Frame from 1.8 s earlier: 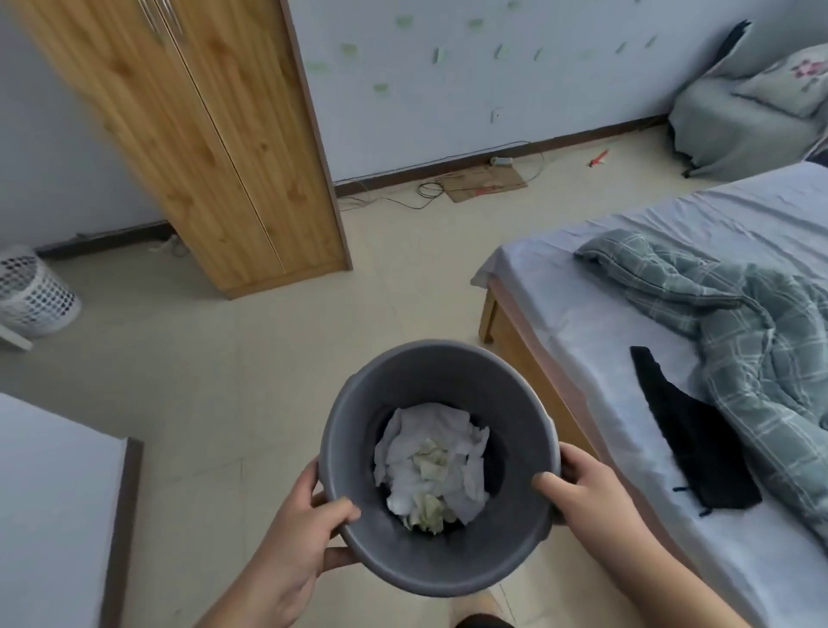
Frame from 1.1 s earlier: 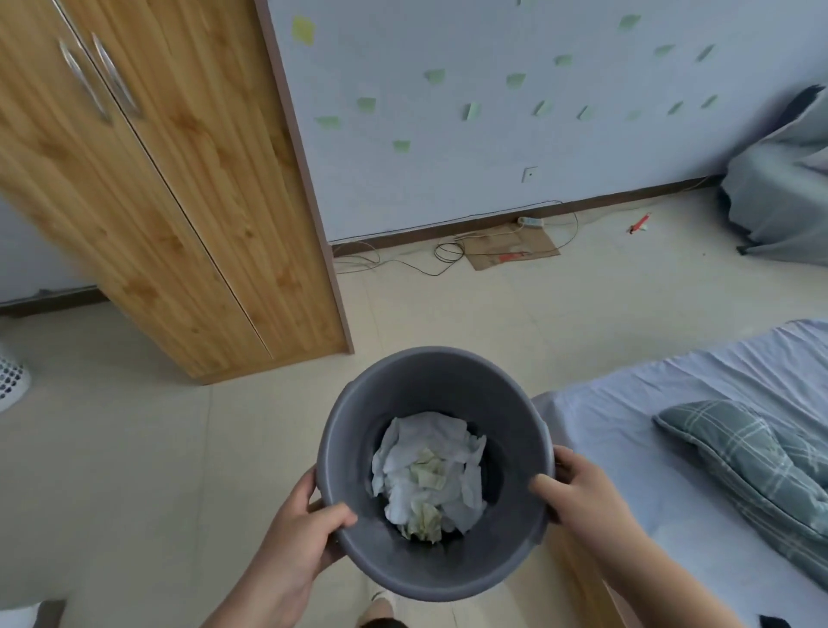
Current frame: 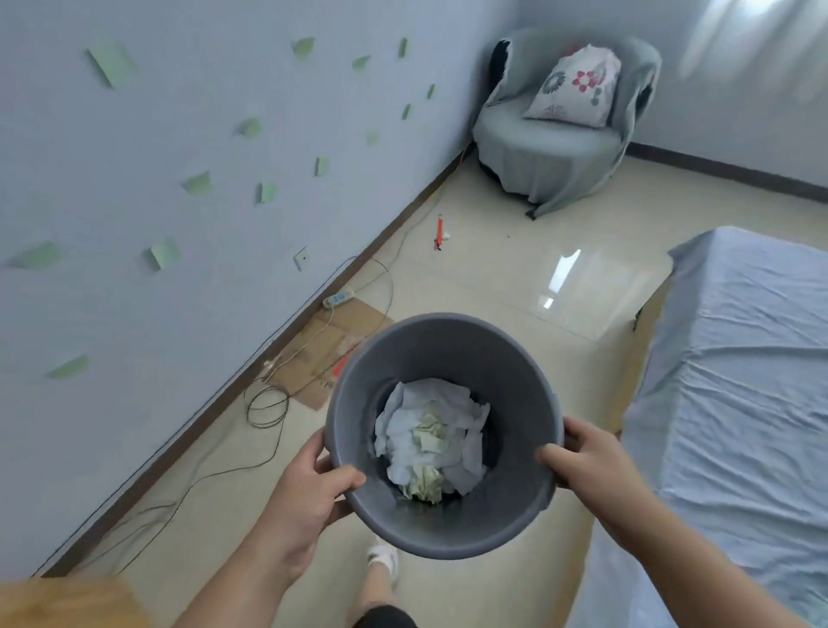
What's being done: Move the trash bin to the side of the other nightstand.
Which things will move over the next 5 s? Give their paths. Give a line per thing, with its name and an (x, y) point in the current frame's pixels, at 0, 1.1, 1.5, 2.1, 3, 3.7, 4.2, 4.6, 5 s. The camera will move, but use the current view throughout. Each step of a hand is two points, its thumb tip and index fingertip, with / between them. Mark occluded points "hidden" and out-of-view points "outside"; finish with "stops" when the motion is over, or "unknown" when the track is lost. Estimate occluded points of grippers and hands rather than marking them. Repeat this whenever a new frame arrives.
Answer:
gray round trash bin: (444, 435) (620, 147) (648, 102) (747, 79) outside outside outside outside outside
left hand: (361, 486)/(363, 433) (566, 148)/(579, 132) (605, 97)/(617, 89) (705, 69)/(720, 64) outside outside outside outside outside
right hand: (540, 455)/(522, 433) (671, 166)/(666, 162) (689, 117)/(684, 117) (783, 99)/(780, 97) outside outside outside outside outside

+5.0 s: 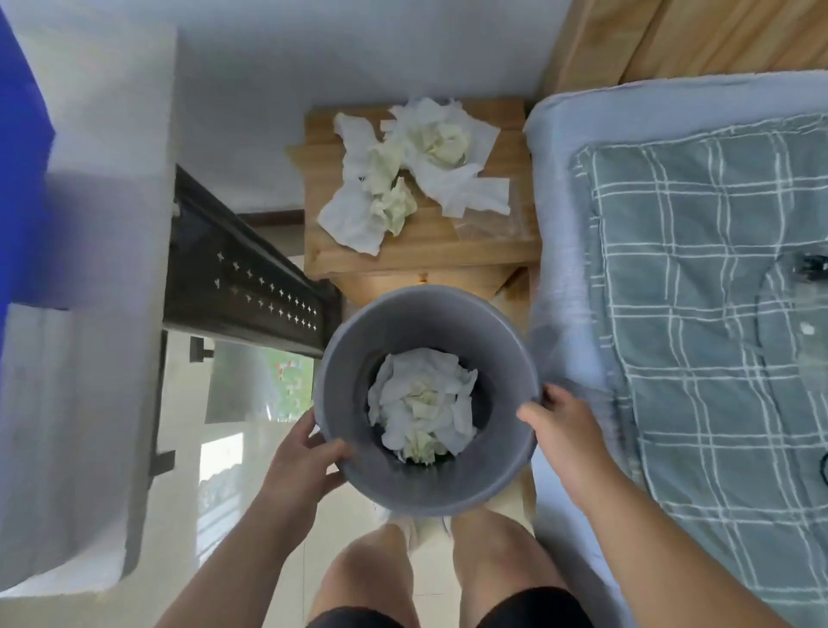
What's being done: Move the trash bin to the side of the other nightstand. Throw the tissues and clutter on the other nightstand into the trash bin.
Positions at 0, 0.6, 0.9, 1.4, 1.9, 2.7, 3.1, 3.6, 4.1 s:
gray round trash bin: (427, 400) (417, 357) stops
crumpled pale yellow tissue: (395, 206) (395, 206) (395, 206) (395, 206) (395, 206) (405, 199) (403, 180) (378, 169) (396, 322)
white tissue strip: (479, 195) (479, 195) (479, 195) (479, 195) (479, 195) (468, 197) (473, 175) (490, 163) (462, 325)
left hand: (351, 455)/(353, 408) (370, 392)/(371, 368) (374, 388)/(371, 368) (356, 365)/(351, 355) (358, 275)/(357, 264) (409, 215)/(401, 179) (404, 198)/(401, 166) (382, 181)/(370, 151) (401, 324)/(399, 306)
right hand: (526, 419)/(522, 416) (470, 373)/(468, 365) (471, 381)/(468, 365) (473, 367)/(479, 350) (480, 261)/(481, 252) (461, 206)/(463, 182) (485, 167)/(475, 165) (496, 156)/(480, 152) (467, 320)/(466, 330)

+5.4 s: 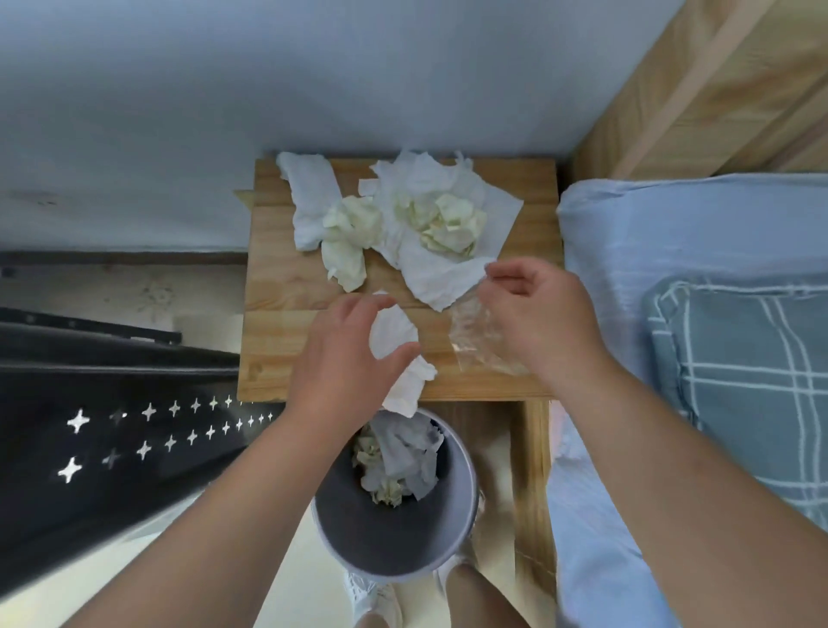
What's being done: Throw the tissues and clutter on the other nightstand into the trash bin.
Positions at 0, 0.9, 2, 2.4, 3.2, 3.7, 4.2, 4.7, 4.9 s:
wrinkled white wipe: (397, 356) (375, 407) (389, 463) (412, 436) stops
clear plastic bag: (481, 334) (495, 388) hidden hidden hidden hidden hidden hidden hidden
long crumpled pale yellow tissue: (349, 238) (349, 238) (349, 238) (349, 238) (345, 250) (317, 297) (364, 469) (369, 487) (378, 485)
pale yellow tissue wad: (448, 224) (448, 224) (448, 224) (448, 224) (445, 237) (482, 245) (450, 463) (430, 481) (424, 475)
left hand: (418, 340)/(392, 295) (363, 408)/(376, 391) (363, 493)/(348, 456) (366, 398)/(365, 393) (340, 279)/(303, 205) (323, 322)/(296, 270) (360, 504)/(352, 460) (357, 524)/(355, 470) (366, 499)/(361, 465)
right hand: (482, 283)/(483, 263) (503, 400)/(484, 386) (439, 474)/(438, 454) (436, 373)/(430, 366) (441, 253)/(450, 214) (462, 262)/(474, 218) (433, 488)/(437, 451) (428, 500)/(447, 462) (427, 484)/(438, 459)

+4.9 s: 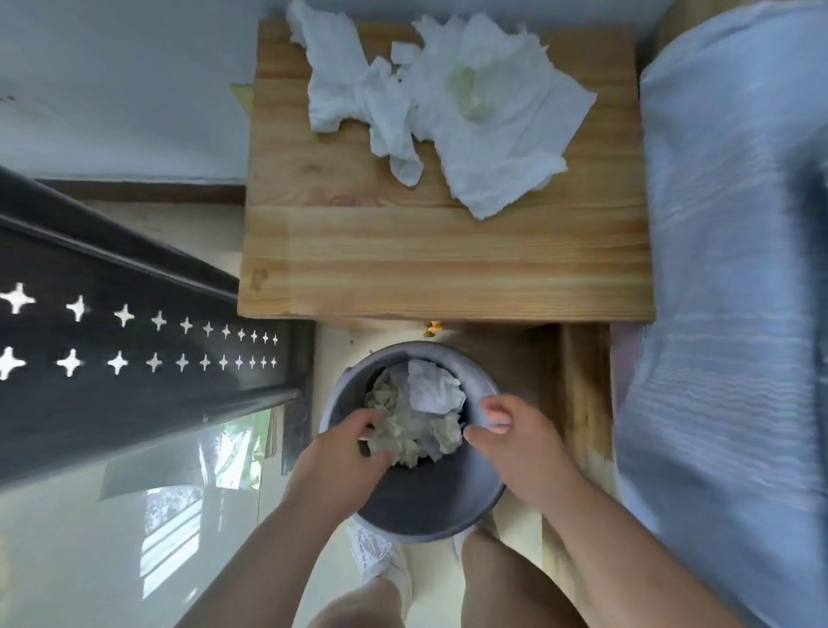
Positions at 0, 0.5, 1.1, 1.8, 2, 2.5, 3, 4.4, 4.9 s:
small twisted white tissue: (392, 123) (392, 123) (402, 165) (370, 347) (369, 423) (383, 459) hidden (382, 429) (382, 429)
crumpled white tissue: (501, 181) (501, 181) (487, 166) (535, 306) (492, 392) (457, 436) (444, 405) stops
long folded white wipe: (333, 66) (333, 66) (333, 66) (333, 66) (333, 66) (333, 66) (333, 66) (358, 116) (356, 202)
white tissue with yellowish clump: (475, 91) (475, 91) (475, 91) (475, 91) (475, 91) (475, 91) (475, 91) (487, 78) (583, 31)
left hand: (391, 445)/(384, 409) (435, 201)/(426, 175) (409, 174)/(415, 149) (373, 336)/(379, 302) (363, 424)/(380, 388) (388, 452)/(393, 417) (422, 412)/(420, 395) (350, 92)/(355, 89) (336, 174)/(356, 177)
right hand: (463, 428)/(474, 402) (497, 163)/(496, 143) (498, 167)/(487, 159) (528, 294)/(521, 294) (490, 392)/(481, 397) (450, 430)/(462, 411) (488, 369)/(484, 358) (511, 64)/(494, 40) (593, 31)/outside

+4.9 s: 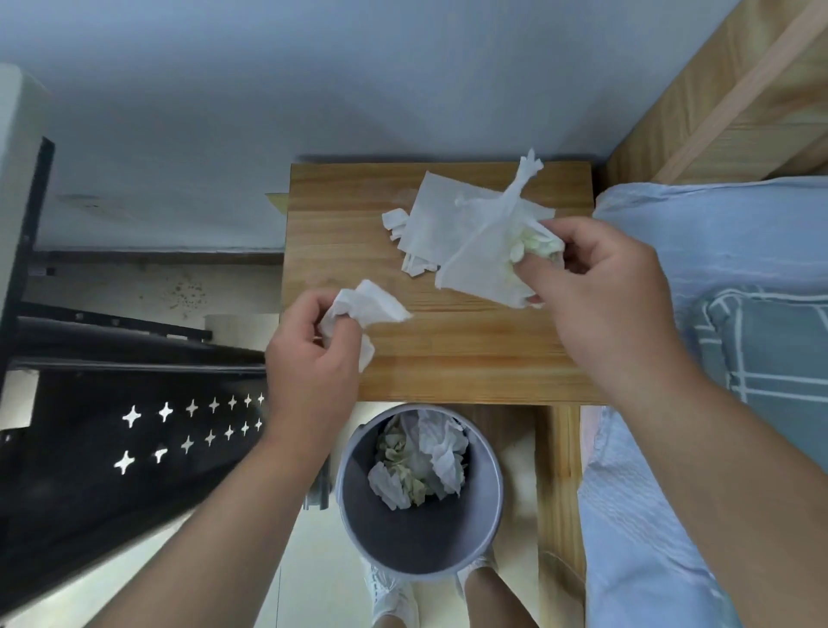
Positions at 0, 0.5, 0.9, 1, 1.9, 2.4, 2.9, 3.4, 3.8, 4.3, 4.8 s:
gray round trash bin: (419, 491) (419, 491) (419, 491) (419, 491) (419, 491) (419, 491) (419, 491) (419, 491) (419, 491) (419, 486) (415, 524)
long folded white wipe: (362, 313) (382, 477) (392, 485) (394, 497) (390, 469) (390, 469) (390, 469) (390, 469) (390, 469) (390, 469) hidden
white tissue with yellowish clump: (508, 246) (469, 474) (435, 476) (427, 476) (435, 448) (435, 448) (435, 448) hidden hidden hidden hidden
flat white tissue sheet: (449, 220) (449, 220) (449, 220) (449, 220) (449, 220) (477, 224) (438, 279) (452, 511) (441, 480) (439, 461) (436, 487)
left hand: (345, 319)/(359, 325) (365, 488)/(379, 488) (381, 487)/(388, 482) (387, 496)/(390, 483) (405, 340)/(411, 347) (362, 258)/(365, 252) (413, 288)/(394, 240) (411, 496)/(406, 467) (352, 493)/(353, 485) (364, 477)/(347, 445) (327, 535)/(340, 510)
right hand: (515, 246)/(520, 228) (471, 486)/(471, 470) (445, 484)/(440, 473) (436, 482)/(436, 466) (480, 316)/(474, 309) (398, 244)/(429, 197) (433, 267)/(420, 270) (448, 491)/(441, 506) (432, 484)/(441, 479) (474, 472)/(495, 451) (506, 511)/(493, 502)

